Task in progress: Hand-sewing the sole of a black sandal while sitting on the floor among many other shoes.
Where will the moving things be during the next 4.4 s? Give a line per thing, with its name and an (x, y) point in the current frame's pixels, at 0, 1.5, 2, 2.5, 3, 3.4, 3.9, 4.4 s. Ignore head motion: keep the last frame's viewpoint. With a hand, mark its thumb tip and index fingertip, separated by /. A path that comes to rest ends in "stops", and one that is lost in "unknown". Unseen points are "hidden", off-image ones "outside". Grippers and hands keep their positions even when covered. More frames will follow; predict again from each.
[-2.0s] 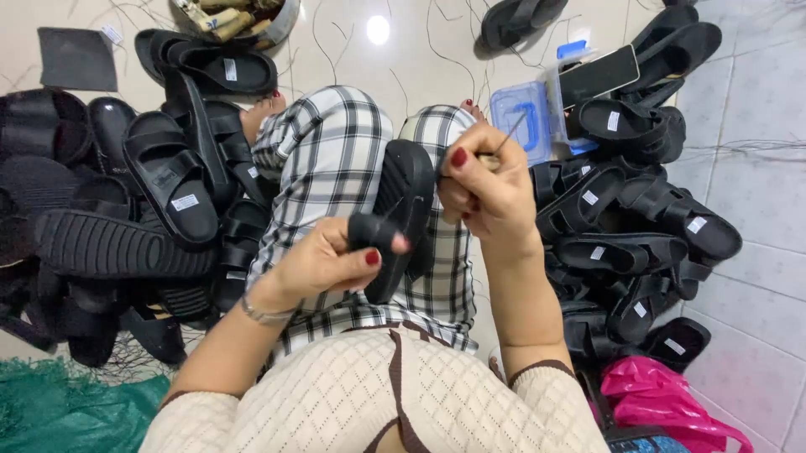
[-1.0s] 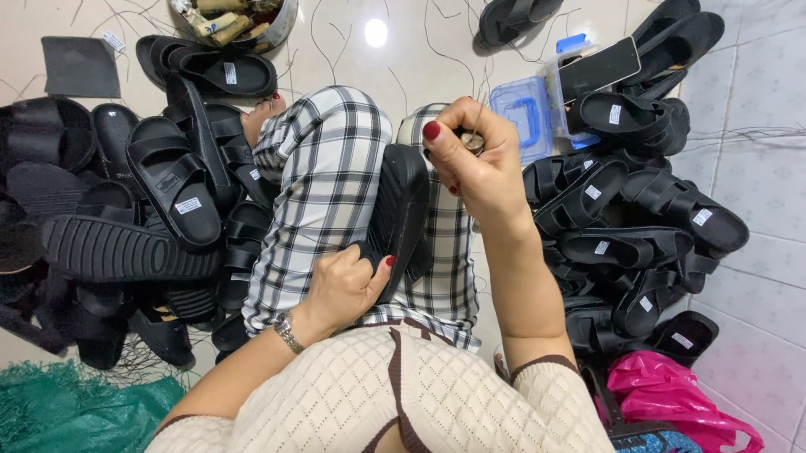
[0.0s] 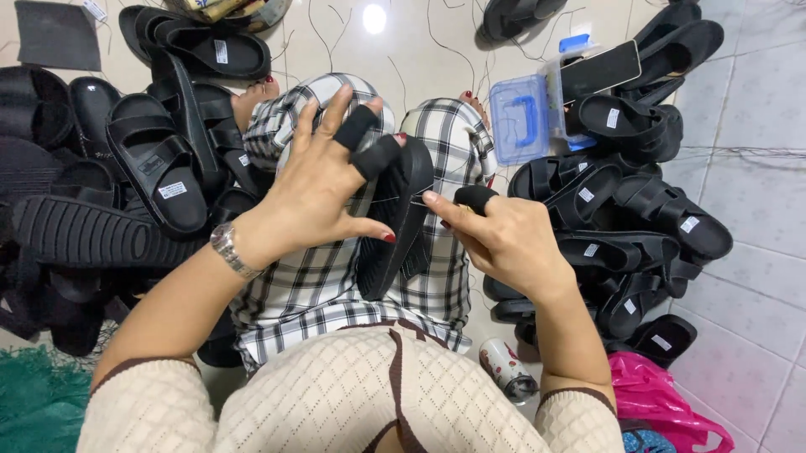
wooden-handled sewing awl: hidden (477, 225) (483, 234) (454, 250) (450, 233) (446, 220) (515, 248) (477, 249)
left hand: (388, 240)/(403, 136) (407, 231)/(381, 195) (404, 239)/(389, 178) (405, 235)/(390, 182) (398, 234)/(385, 187) (374, 219)/(366, 192) (303, 192)/(279, 211) (383, 212)/(349, 207)
right hand: (455, 218)/(430, 199) (493, 260)/(470, 223) (429, 248)/(441, 244) (421, 237)/(418, 232) (467, 247)/(471, 235) (463, 187)/(445, 157) (496, 218)/(498, 195) (446, 235)/(437, 243)

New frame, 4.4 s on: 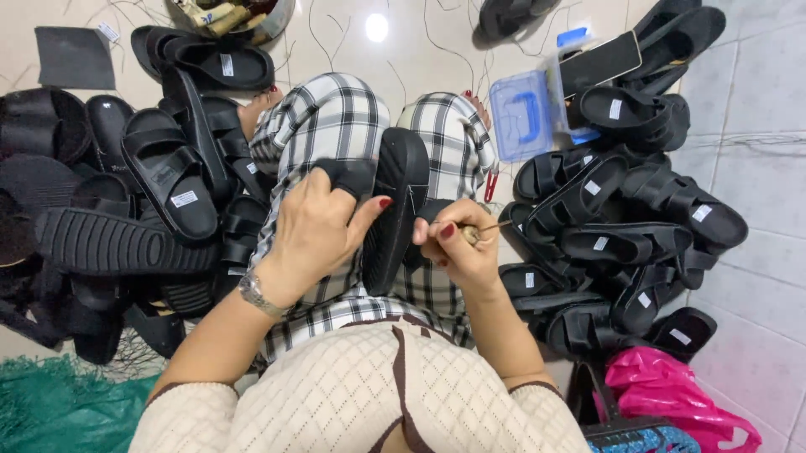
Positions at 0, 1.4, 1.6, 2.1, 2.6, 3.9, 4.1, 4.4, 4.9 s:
black sandal: (395, 209) (395, 209) (395, 209) (395, 209) (395, 209) (395, 209) (395, 209) (395, 209) (397, 191)
wooden-handled sewing awl: (472, 234) (475, 215) stops
red thread snips: (491, 185) hidden (493, 168) (502, 162) (423, 182) (424, 189) (385, 180) (395, 176) (401, 121)
left hand: (379, 203)/(347, 200) (299, 155)/(286, 127) (338, 136)/(308, 108) (454, 242)/(430, 259) (465, 278)/(440, 280) (363, 199)/(345, 199) (359, 196)/(362, 167) (367, 196)/(370, 169) (357, 233)/(362, 200)
right hand: (442, 222)/(434, 232) (482, 186)/(494, 175) (480, 181)/(495, 172) (508, 172)/(495, 150) (430, 194)/(426, 172) (448, 198)/(437, 176) (414, 184)/(404, 177) (432, 173)/(431, 179) (381, 146)/(408, 111)

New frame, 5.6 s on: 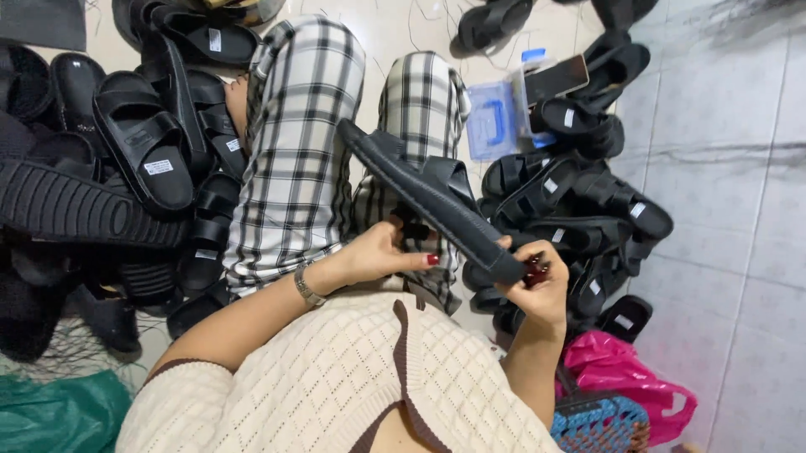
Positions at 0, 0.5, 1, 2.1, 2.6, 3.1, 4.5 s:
black sandal: (431, 201) (521, 184) (638, 204) stops
black sandal: (201, 38) (201, 38) (201, 38) (201, 38) (219, 35) (217, 31) (389, 127)
red thread snips: (535, 267) (589, 291) (480, 229) hidden hidden hidden hidden
left hand: (421, 275)/(410, 249) (380, 236)/(386, 197) (315, 152)/(304, 135) (262, 102)/(245, 102) (247, 59)/(245, 78) (261, 104)/(256, 107) (399, 220)/(369, 220)
right hand: (489, 273)/(515, 258) (584, 262)/(616, 262) (489, 229)/(493, 223) (390, 161)/(389, 154) (273, 81)/(270, 70) (478, 203)/(479, 202) (420, 142)/(414, 116)

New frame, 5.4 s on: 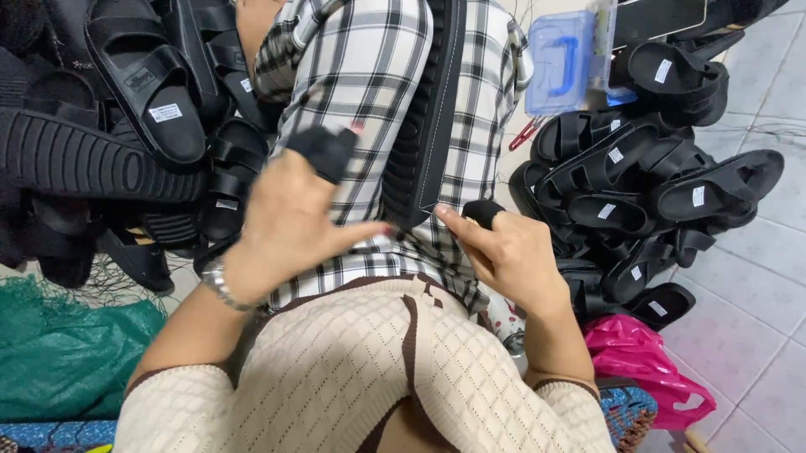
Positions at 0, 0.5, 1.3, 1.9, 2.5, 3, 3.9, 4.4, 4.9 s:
wooden-handled sewing awl: hidden (464, 222) (455, 222) (445, 222) (467, 237) (481, 247) (717, 288) (479, 222) (474, 220)
left hand: (381, 224)/(326, 166) (414, 223)/(375, 195) (364, 296)/(383, 147) (364, 281)/(382, 267) (389, 239)/(395, 224) (431, 240)/(380, 208) (425, 236)/(383, 201) unknown
right hand: (464, 234)/(442, 213) (463, 240)/(433, 209) (402, 241)/(403, 209) (431, 252)/(418, 247) (437, 222)/(432, 206) (455, 258)/(467, 218) (801, 289)/(805, 281) (463, 223)/(463, 185) (455, 224)/(427, 202)

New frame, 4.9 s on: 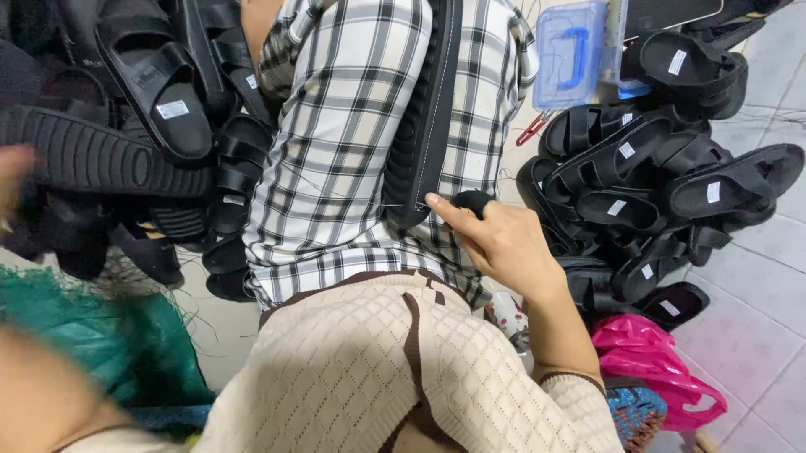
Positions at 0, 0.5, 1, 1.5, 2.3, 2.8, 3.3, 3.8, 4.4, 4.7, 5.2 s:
wooden-handled sewing awl: (479, 221) (474, 219) hidden hidden hidden (507, 253) (795, 276) (438, 273) (480, 221) (469, 217) hidden
right hand: (460, 224)/(432, 202) (470, 234)/(437, 201) (457, 222)/(433, 200) (451, 224)/(446, 209) (497, 260)/(473, 223) (482, 257)/(472, 255) (781, 241)/(788, 262) (432, 246)/(425, 243) (433, 208)/(437, 207) (425, 204)/(427, 207) (482, 229)/(459, 206)

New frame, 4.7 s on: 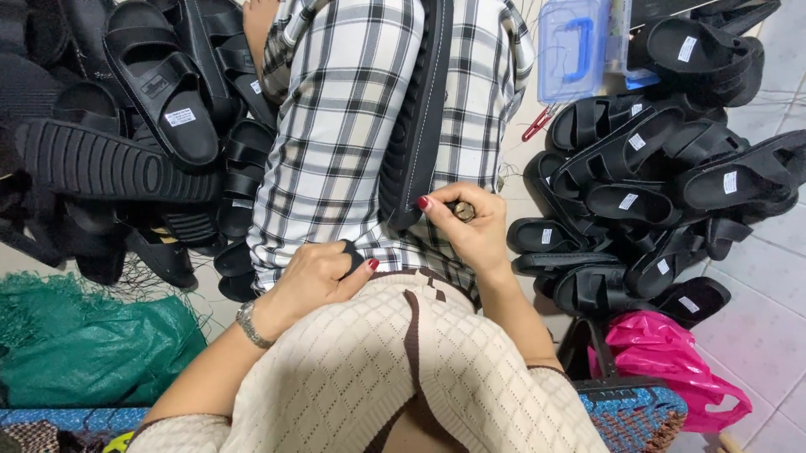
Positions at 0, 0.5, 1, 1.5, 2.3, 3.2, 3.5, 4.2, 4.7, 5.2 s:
left hand: (371, 269)/(335, 287) (227, 190)/(195, 194) (408, 234)/(383, 188) (412, 216)/(374, 198) (413, 216)/(374, 201) (404, 234)/(411, 128) (411, 231)/(403, 148) (363, 244)/(371, 239) (338, 218)/(340, 197) (371, 241)/(373, 229)
right hand: (418, 198)/(420, 200) (477, 222)/(452, 199) (453, 222)/(427, 207) (457, 215)/(423, 205) (462, 217)/(430, 207) (464, 213)/(432, 187) (468, 219)/(434, 188) (438, 223)/(432, 210) stops

